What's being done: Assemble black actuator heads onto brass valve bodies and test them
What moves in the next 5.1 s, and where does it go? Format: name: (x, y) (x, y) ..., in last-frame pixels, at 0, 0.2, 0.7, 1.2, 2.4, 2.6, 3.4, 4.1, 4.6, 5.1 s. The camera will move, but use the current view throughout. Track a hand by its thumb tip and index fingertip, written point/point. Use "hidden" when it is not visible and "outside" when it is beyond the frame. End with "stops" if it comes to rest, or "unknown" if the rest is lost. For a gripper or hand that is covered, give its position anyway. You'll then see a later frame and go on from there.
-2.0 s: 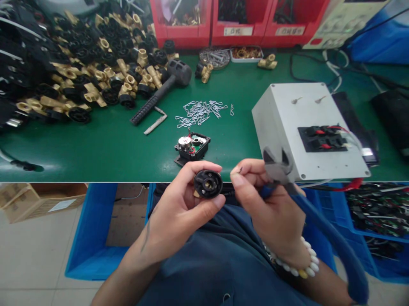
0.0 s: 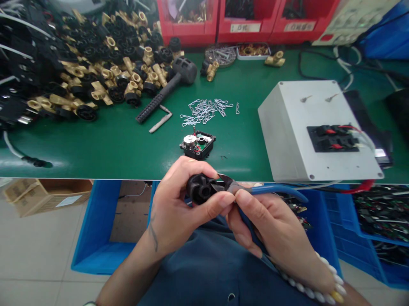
brass valve body with black round collar: (200, 189) (201, 189) (205, 189) (203, 172) (182, 174) (183, 175) (214, 187) (236, 194) (213, 193) (218, 199)
blue-handled cutting pliers: (251, 196) (252, 195) (255, 195) (265, 172) (238, 137) stops
black actuator head with exposed motor and circuit board: (197, 145) (197, 145) (197, 145) (197, 145) (197, 145) (197, 145) (197, 145) (201, 147) (194, 155) hidden
left hand: (233, 192)/(217, 180) (235, 190)/(219, 181) (242, 194)/(225, 181) (226, 176)/(212, 163) (206, 177)/(189, 159) (204, 177)/(190, 161) (229, 196)/(216, 175) (209, 158)/(198, 137) (184, 152)/(184, 138) unknown
right hand: (233, 186)/(242, 236) (235, 184)/(242, 233) (236, 184)/(230, 221) (247, 158)/(234, 180) (226, 187)/(212, 179) (228, 190)/(214, 188) (218, 204)/(213, 189) (245, 210)/(244, 178) (221, 198)/(210, 179) (227, 197)/(209, 180)

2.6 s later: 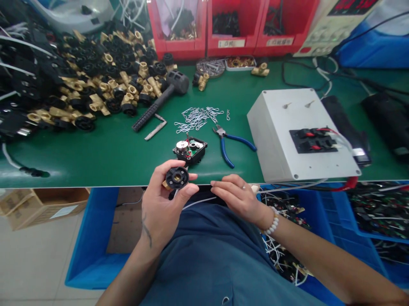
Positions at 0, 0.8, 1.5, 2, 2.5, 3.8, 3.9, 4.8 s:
brass valve body with black round collar: (176, 178) (206, 189) (224, 194) (204, 195) (207, 200) (185, 172) stops
black actuator head with exposed motor and circuit board: (190, 151) (190, 151) (194, 152) (185, 159) hidden (174, 154) stops
left hand: (196, 180)/(182, 165) (220, 197)/(207, 177) (202, 162)/(191, 142) (174, 157)/(176, 145) unknown
right hand: (221, 192)/(208, 191) (212, 207)/(207, 192) (234, 209)/(231, 179) (211, 198)/(201, 181) (214, 197)/(200, 182) (206, 126)/(201, 123) (206, 127)/(203, 126) (196, 132)/(191, 128)

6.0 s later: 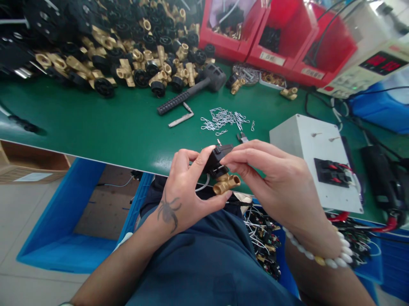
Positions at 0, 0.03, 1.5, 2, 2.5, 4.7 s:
blue-handled cutting pliers: (243, 139) (243, 139) (266, 171) outside outside (277, 162)
right hand: (231, 161)/(220, 167) (230, 161)/(219, 167) (273, 177)/(261, 159) (318, 140)/(315, 123) (318, 148)/(328, 132) (286, 154)/(285, 143)

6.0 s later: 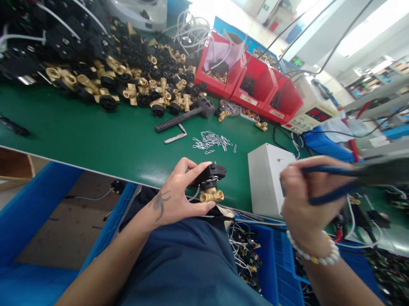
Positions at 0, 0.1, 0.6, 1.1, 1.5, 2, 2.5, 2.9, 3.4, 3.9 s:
blue-handled cutting pliers: (348, 176) (240, 184) (347, 161) (237, 187) (242, 184) (338, 170) (241, 185) (239, 190) (268, 182) (342, 188)
left hand: (210, 201)/(213, 163) (210, 201)/(211, 164) (210, 202)/(212, 164) (210, 201)/(212, 164) (211, 201)/(213, 165) (211, 201)/(215, 165) (212, 201)/(215, 165) (218, 200)/(211, 179) (214, 200)/(209, 183) (213, 199)/(208, 183)
right hand: (277, 168)/(278, 161) (253, 182)/(248, 178) (280, 165)/(280, 158) (249, 184)/(246, 179) (247, 186)/(242, 183) (273, 167)/(273, 164) (247, 188)/(239, 184) (219, 201)/(212, 179) (238, 182)/(236, 169) (278, 174)/(279, 169)

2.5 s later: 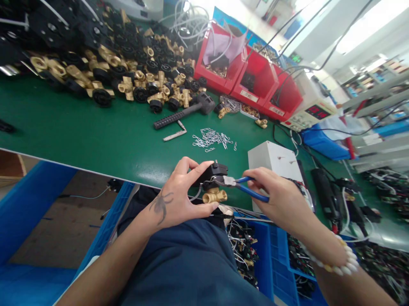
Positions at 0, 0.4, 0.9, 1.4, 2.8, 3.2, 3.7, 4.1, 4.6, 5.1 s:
blue-handled cutting pliers: (243, 184) (241, 188) (272, 181) (350, 188) (290, 185) (238, 186) (307, 179) (325, 191) (238, 186) (319, 179)
left hand: (214, 200)/(216, 163) (220, 199)/(213, 178) (216, 199)/(210, 181) (214, 198)/(209, 182) (215, 198)/(208, 183) (215, 198)/(207, 185) stops
right hand: (249, 186)/(241, 183) (221, 200)/(213, 177) (241, 181)/(239, 167) (282, 173)/(284, 168) (269, 176)/(262, 167) (253, 184)/(244, 184) (273, 174)/(271, 167) (273, 175)/(273, 172) (254, 187)/(243, 185) (276, 175)/(278, 167)

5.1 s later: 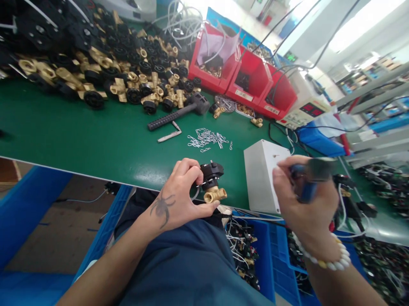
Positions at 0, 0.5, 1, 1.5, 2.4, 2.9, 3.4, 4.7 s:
brass valve body with black round collar: (215, 193) (214, 194) (215, 194) (215, 195) (211, 190) (229, 207) (232, 213) (223, 228)
blue-handled cutting pliers: (309, 177) (232, 187) (266, 180) (232, 186) (238, 175) hidden hidden (242, 189)
black actuator head with exposed motor and circuit board: (211, 173) (211, 172) (211, 173) (211, 172) (206, 169) (220, 177) (224, 179) (219, 190)
metal retaining clip: (212, 180) (212, 181) (212, 182) (210, 181) (207, 178) (216, 197) hidden (215, 211)
left hand: (211, 199)/(199, 188) (210, 199)/(198, 189) (211, 200)/(198, 190) (211, 199)/(198, 189) (206, 194)/(196, 187) (232, 213)/(225, 195) (216, 195)/(225, 201) (211, 179)/(213, 180)
right hand: (268, 174)/(270, 166) (249, 188)/(239, 185) (259, 176)/(253, 171) (250, 184)/(241, 182) (223, 185)/(229, 176) (229, 187)/(223, 158) (236, 190)/(224, 165) (273, 153)/(272, 151)

